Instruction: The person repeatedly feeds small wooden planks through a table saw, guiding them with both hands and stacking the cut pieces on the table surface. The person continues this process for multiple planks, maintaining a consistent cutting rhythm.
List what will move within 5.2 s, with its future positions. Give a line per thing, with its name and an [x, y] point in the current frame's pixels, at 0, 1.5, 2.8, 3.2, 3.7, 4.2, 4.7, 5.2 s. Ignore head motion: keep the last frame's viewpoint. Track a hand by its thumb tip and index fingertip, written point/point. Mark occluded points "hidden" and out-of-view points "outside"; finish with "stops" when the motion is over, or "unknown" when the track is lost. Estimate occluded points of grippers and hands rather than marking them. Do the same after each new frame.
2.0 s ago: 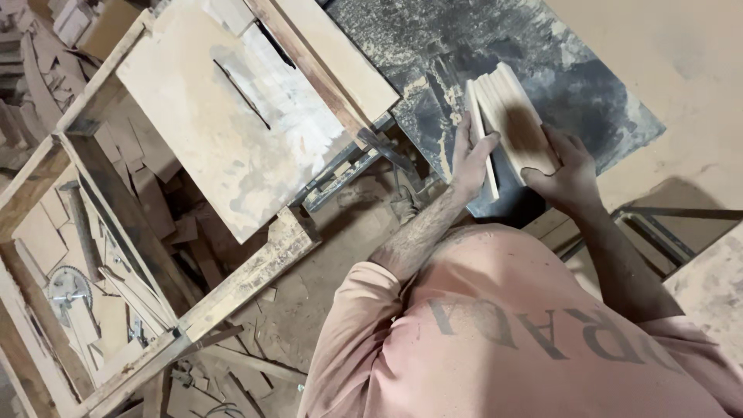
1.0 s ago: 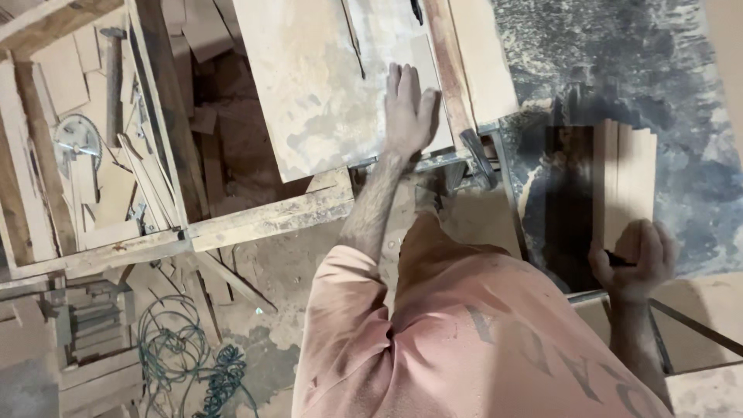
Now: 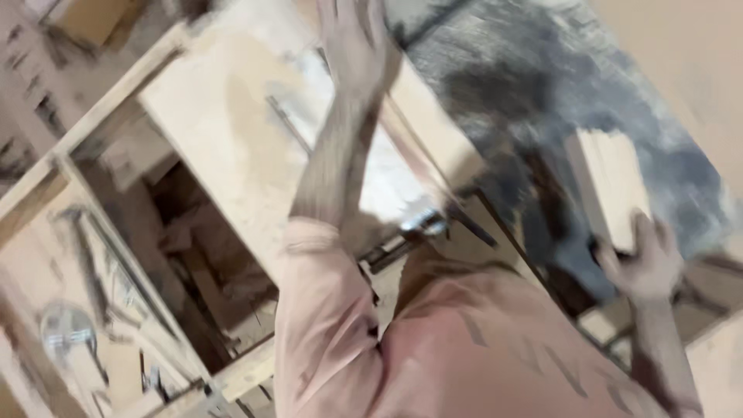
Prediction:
stack of small wooden planks: [611, 188] [592, 196] [596, 184] [577, 188] [577, 187] [577, 192] [561, 204] [546, 212]
small wooden plank: hidden [422, 190] [333, 41] [297, 40] hidden hidden hidden hidden
small wooden plank: hidden hidden hidden hidden [535, 199] [382, 159] [332, 79] [301, 54]
left hand: [407, 34]/[391, 4] [431, 221]/[398, 198] [375, 44]/[352, 19] [584, 212]/[553, 172] [523, 218]/[508, 187] [389, 164]/[370, 146] [331, 69]/[315, 50] [305, 26]/outside
right hand: [604, 239]/[639, 220] [595, 243]/[599, 214] [586, 232]/[613, 201] [578, 241]/[603, 206] [577, 241]/[587, 212] [578, 243]/[599, 213] [555, 265]/[574, 223] [554, 259]/[583, 224]

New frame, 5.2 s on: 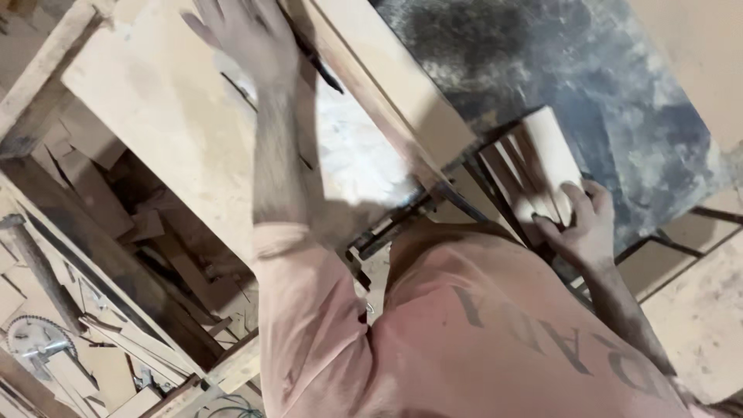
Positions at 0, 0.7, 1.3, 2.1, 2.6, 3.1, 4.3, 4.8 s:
stack of small wooden planks: [531, 174] [580, 132] [580, 116] [609, 124] [603, 115] [552, 173] [562, 182] [541, 172]
small wooden plank: hidden [498, 161] [387, 177] [334, 89] outside hidden hidden hidden
small wooden plank: hidden hidden hidden hidden hidden [513, 191] [250, 0] [227, 16]
left hand: outside [555, 176]/[522, 147] [446, 203]/[423, 180] [342, 88]/[312, 61] outside [521, 203]/[488, 165] outside [519, 202]/[483, 156]
right hand: [539, 221]/[567, 185] [577, 180]/[603, 155] [579, 167]/[601, 152] [601, 179]/[630, 154] [597, 160]/[623, 136] [573, 226]/[577, 190] [565, 220]/[585, 197] [568, 227]/[560, 190]

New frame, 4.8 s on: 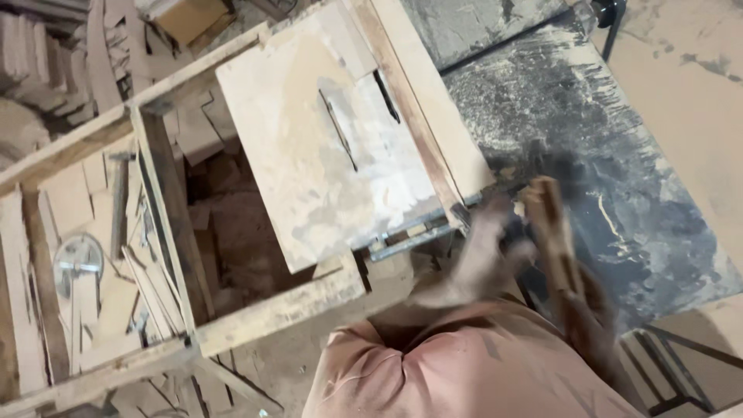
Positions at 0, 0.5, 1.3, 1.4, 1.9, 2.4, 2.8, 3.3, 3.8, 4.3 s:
stack of small wooden planks: [553, 238] [561, 244] [586, 272] [587, 261] [519, 236] [575, 248] [576, 265] [589, 243] [523, 237] [556, 249]
small wooden plank: hidden [413, 183] [362, 63] [351, 35] [346, 40] [346, 40] [346, 40] hidden hidden hidden
small wooden plank: hidden hidden hidden hidden [502, 227] [407, 180] [380, 113] [347, 29] [347, 46] hidden
small wooden plank: hidden hidden hidden hidden hidden hidden hidden hidden [466, 217] [407, 175]
left hand: [522, 239]/[497, 185] [415, 182]/[387, 164] [370, 64]/[354, 40] [368, 35]/[345, 7] [513, 248]/[479, 199] [413, 188]/[394, 165] [387, 123]/[368, 101] [382, 33]/[352, 3] [481, 233]/[443, 193] [419, 196]/[405, 177]
right hand: [570, 293]/[569, 262] [565, 284]/[580, 265] [584, 311]/[612, 298] [584, 303]/[609, 285] [539, 282]/[535, 254] [570, 293]/[591, 279] [582, 310]/[602, 294] [597, 285]/[608, 269] [550, 285]/[549, 259] [572, 296]/[587, 286]

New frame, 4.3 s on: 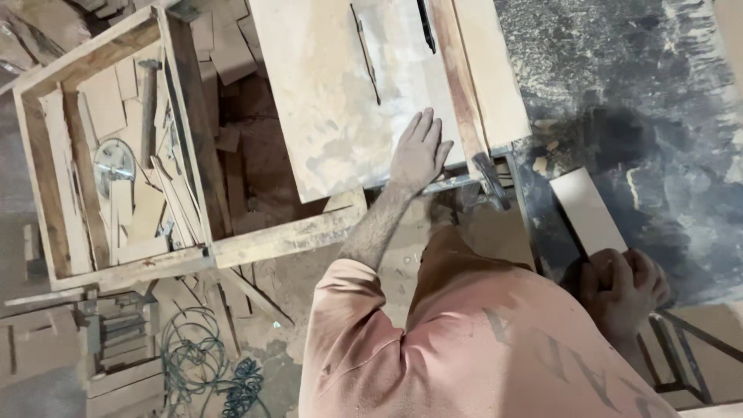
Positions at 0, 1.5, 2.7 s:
stack of small wooden planks: [587, 218] [563, 146] [424, 52]
right hand: [592, 269]/[611, 262] [544, 208]/[573, 180] [648, 290]/[671, 283]

